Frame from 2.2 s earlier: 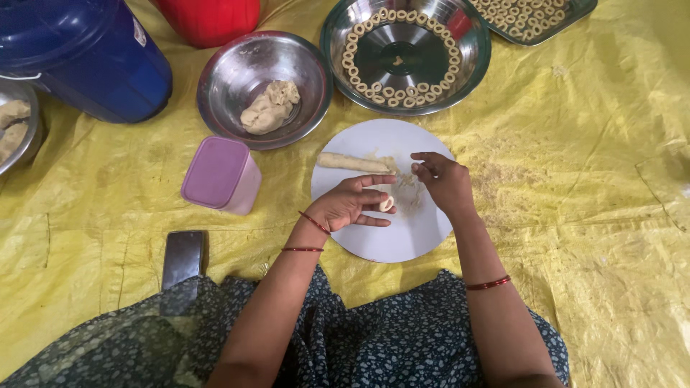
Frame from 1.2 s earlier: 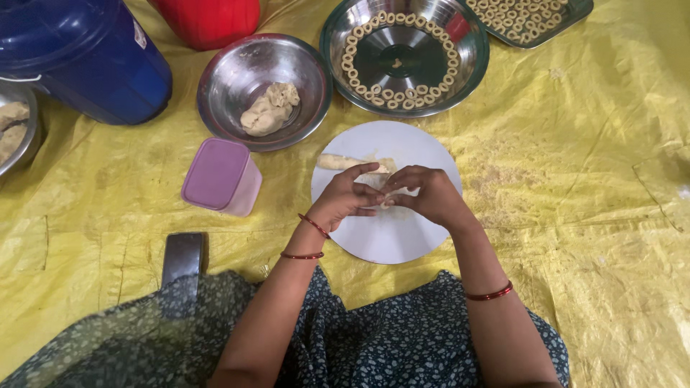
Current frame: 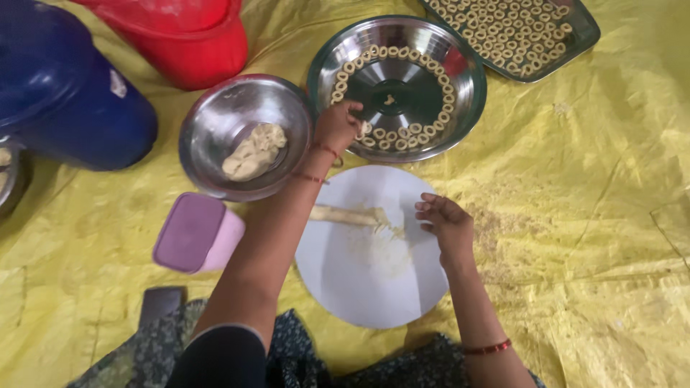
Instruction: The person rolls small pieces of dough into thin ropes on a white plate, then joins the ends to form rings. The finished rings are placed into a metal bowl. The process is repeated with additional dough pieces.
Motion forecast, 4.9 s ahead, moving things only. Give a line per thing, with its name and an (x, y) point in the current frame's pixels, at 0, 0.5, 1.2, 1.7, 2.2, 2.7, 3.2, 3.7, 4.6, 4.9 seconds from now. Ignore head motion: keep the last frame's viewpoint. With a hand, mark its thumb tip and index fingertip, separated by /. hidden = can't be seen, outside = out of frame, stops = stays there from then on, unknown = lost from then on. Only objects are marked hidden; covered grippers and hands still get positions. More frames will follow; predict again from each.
thick dough log: (343, 216) (343, 216) (343, 216) (343, 216) (343, 216) (331, 222) (328, 233) (330, 211) (348, 212) (344, 252)
left hand: (359, 123)/(362, 107) (351, 115)/(357, 109) (357, 107)/(362, 109) (373, 166)/(382, 161) (381, 238)/(387, 232) (372, 247)/(373, 216) (388, 275)/(368, 229) (341, 224)/(352, 198) (418, 219)/(399, 175) (417, 287)/(393, 236)

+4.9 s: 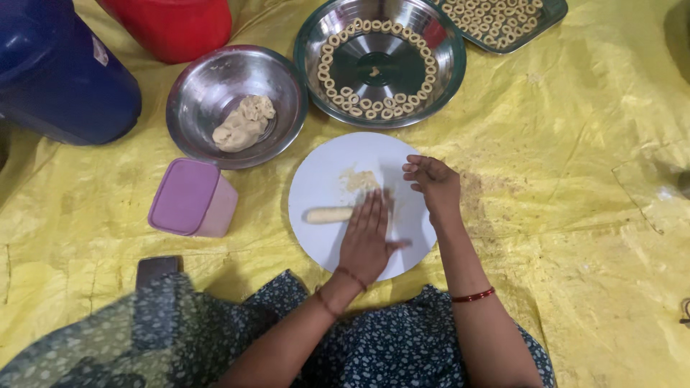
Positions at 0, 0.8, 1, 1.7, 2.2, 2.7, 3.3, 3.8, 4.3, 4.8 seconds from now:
thick dough log: (339, 214) (336, 206) (339, 175) (332, 204) (330, 171) (334, 172) (330, 175) (327, 175) (330, 174) (329, 195)
left hand: (408, 244)/(385, 197) (405, 232)/(390, 186) (407, 172)/(385, 136) (407, 224)/(390, 181) (366, 160)/(372, 141) (358, 189)/(359, 169) (368, 195)/(361, 167) (386, 193)/(373, 165) (371, 178)/(372, 171) (399, 242)/(377, 196)
right hand: (416, 169)/(411, 159) (417, 170)/(412, 160) (419, 169)/(414, 159) (421, 168)/(416, 158) (413, 176)/(407, 169) (411, 190)/(394, 177) (397, 197)/(385, 184) (422, 185)/(412, 162) (421, 174)/(418, 160) (424, 172)/(420, 158)

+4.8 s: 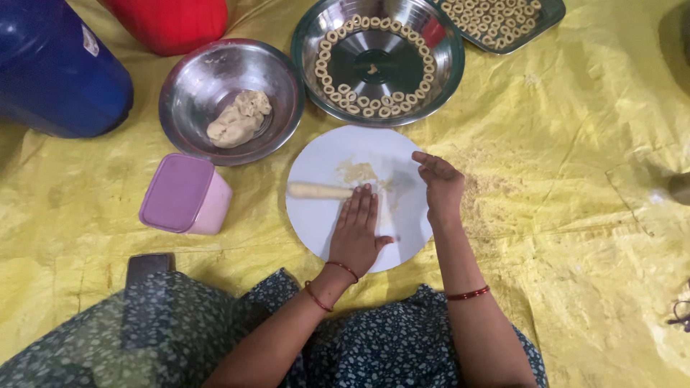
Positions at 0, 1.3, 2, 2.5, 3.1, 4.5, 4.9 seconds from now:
thick dough log: (326, 192) (324, 190) (320, 188) (327, 182) (320, 180) (312, 181) (312, 181)
left hand: (395, 240)/(373, 193) (394, 233)/(383, 187) (404, 192)/(384, 154) (403, 249)/(379, 202) (386, 216)/(371, 175) (400, 185)/(384, 150) (401, 221)/(387, 181)

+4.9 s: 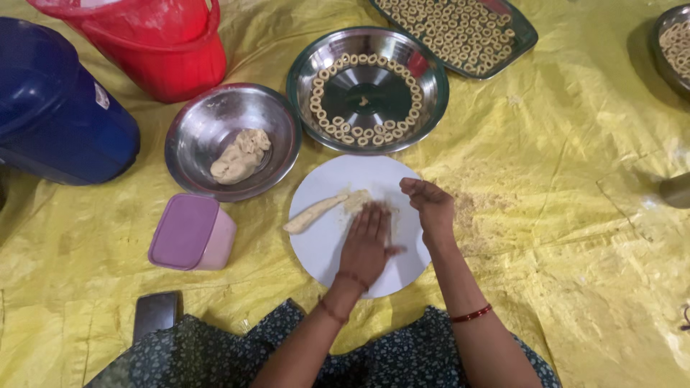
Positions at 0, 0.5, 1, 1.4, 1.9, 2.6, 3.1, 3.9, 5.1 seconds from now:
left hand: (401, 248)/(384, 210) (396, 278)/(380, 233) (404, 250)/(391, 209) (404, 235)/(396, 198) (385, 232)/(368, 196) (380, 244)/(361, 207) (378, 233)/(363, 196) (373, 261)/(353, 222) (401, 262)/(384, 221)

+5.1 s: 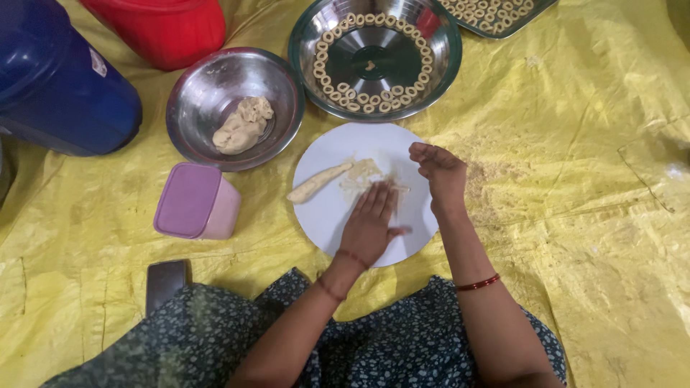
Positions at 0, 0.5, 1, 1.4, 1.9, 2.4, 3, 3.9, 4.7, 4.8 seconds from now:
thin dough rope: (376, 186) (372, 181) (375, 195) (375, 200) (377, 194) (375, 183) (373, 183) (373, 202) (372, 202) (373, 195)
left hand: (408, 230)/(390, 189) (422, 207)/(405, 168) (388, 239)/(361, 196) (383, 249)/(362, 205) (380, 238)/(365, 195) (381, 213)/(363, 174) (402, 209)/(383, 172) (391, 252)/(372, 208) (367, 249)/(343, 206) (368, 232)/(344, 190)

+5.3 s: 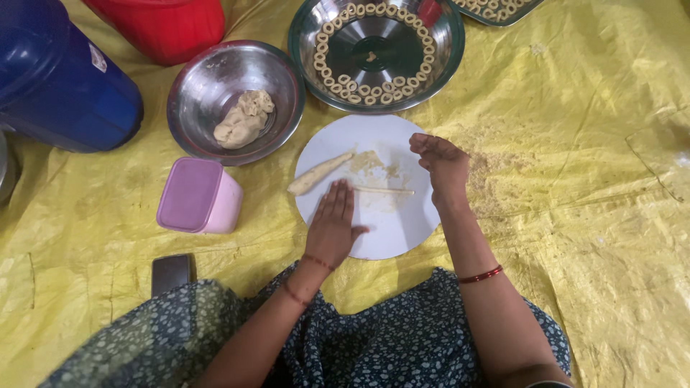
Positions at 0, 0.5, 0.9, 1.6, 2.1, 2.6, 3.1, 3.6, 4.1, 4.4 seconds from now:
thin dough rope: (374, 190) (375, 190) (375, 178) (375, 189) (376, 192) (372, 180) (372, 183) (370, 187) (383, 188) (381, 160)
left hand: (369, 228)/(348, 186) (377, 251)/(358, 206) (379, 222)/(357, 180) (397, 239)/(373, 197) (409, 234)/(389, 191) (429, 206)/(413, 167) (429, 213)/(412, 171) (408, 242)/(407, 225) (384, 182)/(383, 180) (385, 158)/(380, 147)
right hand: (426, 159)/(417, 139) (422, 154)/(416, 140) (423, 155)/(417, 139) (422, 155)/(417, 140) (426, 156)/(419, 138) (426, 161)/(419, 138) (423, 155)/(418, 141) (401, 193)/(401, 179) (408, 195)/(405, 190) (418, 167)/(415, 154)

